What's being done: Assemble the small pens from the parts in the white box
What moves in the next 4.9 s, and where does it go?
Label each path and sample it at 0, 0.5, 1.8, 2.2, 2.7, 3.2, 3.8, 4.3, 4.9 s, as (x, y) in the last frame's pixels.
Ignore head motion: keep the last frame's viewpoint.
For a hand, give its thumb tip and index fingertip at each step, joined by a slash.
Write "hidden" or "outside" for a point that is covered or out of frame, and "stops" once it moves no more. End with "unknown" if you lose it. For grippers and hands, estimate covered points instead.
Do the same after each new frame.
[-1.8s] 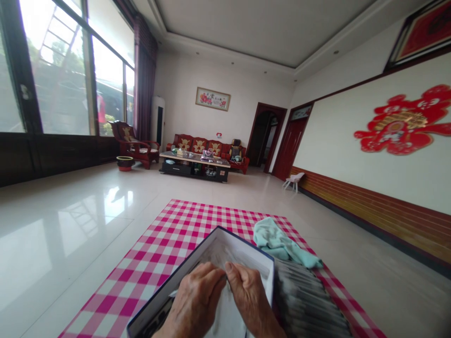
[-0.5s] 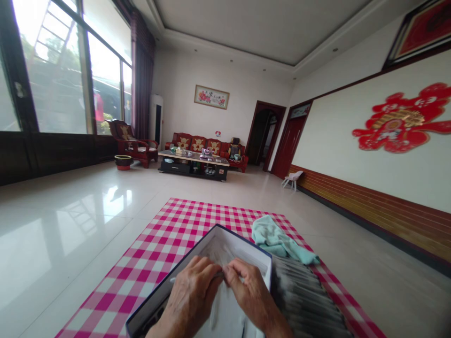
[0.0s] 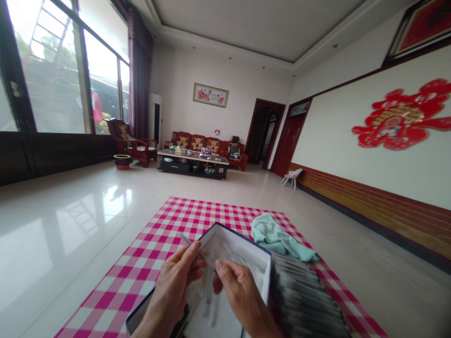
translucent pen barrel: (199, 253) (192, 249) (218, 272) (221, 270) (219, 266) (215, 261) hidden hidden hidden
clear pen cap: hidden hidden (232, 259) (228, 262) (225, 258) (223, 251) hidden hidden hidden
left hand: (201, 245)/(203, 248) (200, 252)/(201, 249) (221, 276)/(226, 262) (224, 270)/(228, 268) (217, 270)/(222, 277) (210, 267)/(209, 247) (211, 263)/(207, 240) (210, 264)/(209, 246) (198, 259)/(203, 251)
right hand: (219, 260)/(216, 290) (228, 274)/(224, 281) (237, 251)/(238, 246) (233, 253)/(229, 248) (229, 253)/(226, 250) (216, 263)/(214, 252) (300, 280)/(287, 265) unknown

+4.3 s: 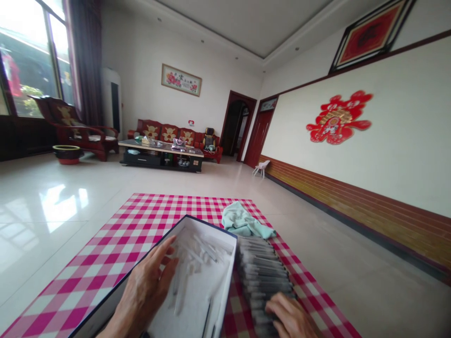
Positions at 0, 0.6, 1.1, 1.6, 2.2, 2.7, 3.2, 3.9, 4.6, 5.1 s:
translucent pen barrel: hidden hidden hidden hidden hidden (164, 249) (172, 253) (183, 258) (180, 252) (177, 251)
thin black ink refill: (207, 315) (207, 315) (207, 315) (207, 315) hidden hidden hidden (202, 240) (183, 247) hidden
left hand: (174, 257)/(175, 239) (161, 254)/(168, 245) (160, 253)/(168, 244) (177, 268)/(187, 263) (164, 255)/(173, 245) (161, 252)/(168, 243) (165, 252)/(171, 239) (181, 261)/(189, 254) (179, 256)/(187, 252) (164, 245)/(169, 234)

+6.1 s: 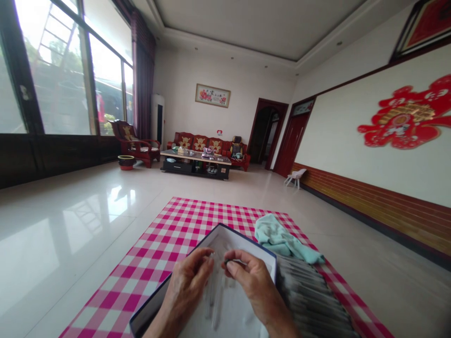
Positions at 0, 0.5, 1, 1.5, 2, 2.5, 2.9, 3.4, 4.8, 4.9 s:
translucent pen barrel: (210, 256) (219, 266) (218, 268) (223, 274) (221, 272) (221, 272) (222, 275) (221, 275) (198, 249) (201, 247)
small black pen tip: (227, 264) (224, 263) (222, 266) (226, 274) (225, 270) (225, 270) (226, 276) hidden hidden hidden
left hand: (212, 259)/(214, 254) (220, 267)/(225, 265) (219, 269)/(222, 274) (220, 274)/(222, 282) (218, 273)/(221, 280) (218, 274)/(221, 281) (219, 276)/(222, 283) (218, 276)/(221, 282) (203, 256)/(204, 251) (205, 255)/(205, 255)
right hand: (227, 262)/(223, 256) (227, 261)/(223, 255) (224, 264)/(220, 259) (228, 265)/(228, 273) (231, 260)/(227, 274) (229, 260)/(227, 275) (228, 260)/(231, 281) (226, 260)/(229, 283) (247, 272)/(237, 272) (249, 274)/(239, 274)

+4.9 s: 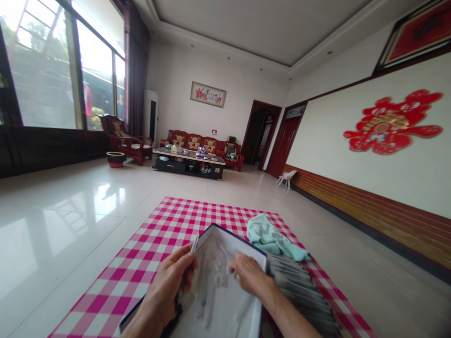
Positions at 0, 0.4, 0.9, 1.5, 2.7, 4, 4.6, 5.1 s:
translucent pen barrel: (194, 247) (202, 251) (218, 268) (217, 268) (212, 265) hidden hidden hidden
clear pen cap: hidden (234, 259) (230, 251) (224, 257) (218, 259) hidden hidden hidden
left hand: (198, 255)/(199, 255) (206, 257)/(209, 258) (222, 275)/(223, 266) (222, 273)/(220, 288) (213, 275)/(222, 271) (199, 254)/(201, 248) (196, 255)/(201, 252) (203, 266)/(211, 260)
right hand: (241, 273)/(230, 272) (234, 262)/(229, 260) (234, 249)/(234, 244) (228, 253)/(225, 248) (224, 254)/(219, 249) (288, 270)/(274, 267) (232, 265)/(231, 262) (228, 279)/(219, 278)

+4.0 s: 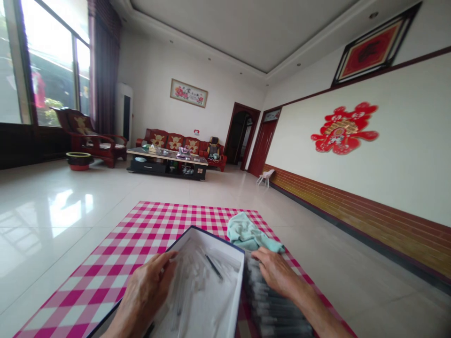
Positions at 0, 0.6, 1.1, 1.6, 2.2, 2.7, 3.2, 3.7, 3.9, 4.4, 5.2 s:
translucent pen barrel: hidden hidden (185, 275) (177, 248) (174, 250) (175, 259) (180, 263) (185, 263) (180, 264) (184, 267) hidden
thin black ink refill: (214, 267) hidden hidden hidden (208, 267) (206, 266) (210, 248) (204, 246) (194, 253) (191, 261) hidden
left hand: (173, 260)/(176, 254) (170, 262)/(175, 258) (177, 273)/(187, 265) (166, 261)/(173, 249) (167, 258)/(173, 251) (173, 262)/(180, 253) (178, 269)/(187, 262) (182, 270)/(192, 260) (183, 266)/(187, 270) (186, 267)/(188, 276) (175, 264)/(178, 254)
right hand: (263, 264)/(250, 263) (210, 267)/(210, 264) (205, 282)/(196, 283) (213, 265)/(208, 269) (216, 272)/(211, 273) (209, 272)/(206, 270) (205, 247)/(205, 243) (196, 249)/(191, 252) (189, 256)/(183, 254) (210, 241)/(209, 243) (198, 310)/(185, 315)

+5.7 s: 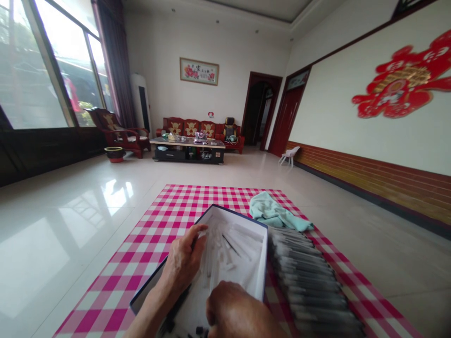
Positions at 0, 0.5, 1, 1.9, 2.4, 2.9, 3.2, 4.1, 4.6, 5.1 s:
translucent pen barrel: hidden (208, 233) (213, 239) (215, 245) (216, 247) (218, 247) (214, 246) (214, 245) (204, 247) (192, 250)
left hand: (203, 236)/(206, 228) (208, 237)/(212, 235) (213, 243)/(220, 237) (214, 246)/(215, 253) (213, 248)/(215, 256) (213, 249)/(216, 257) (210, 248)/(214, 254) (214, 246)/(214, 258) (203, 244)/(204, 256) (198, 246)/(199, 246)
right hand: (219, 331)/(211, 315) (223, 257)/(215, 253) (220, 234)/(217, 233) (221, 243)/(217, 241) (221, 233)/(223, 252) (220, 236)/(223, 252) (220, 240)/(220, 249) (220, 236)/(222, 259) (223, 253)/(219, 281) (206, 265)/(188, 309)

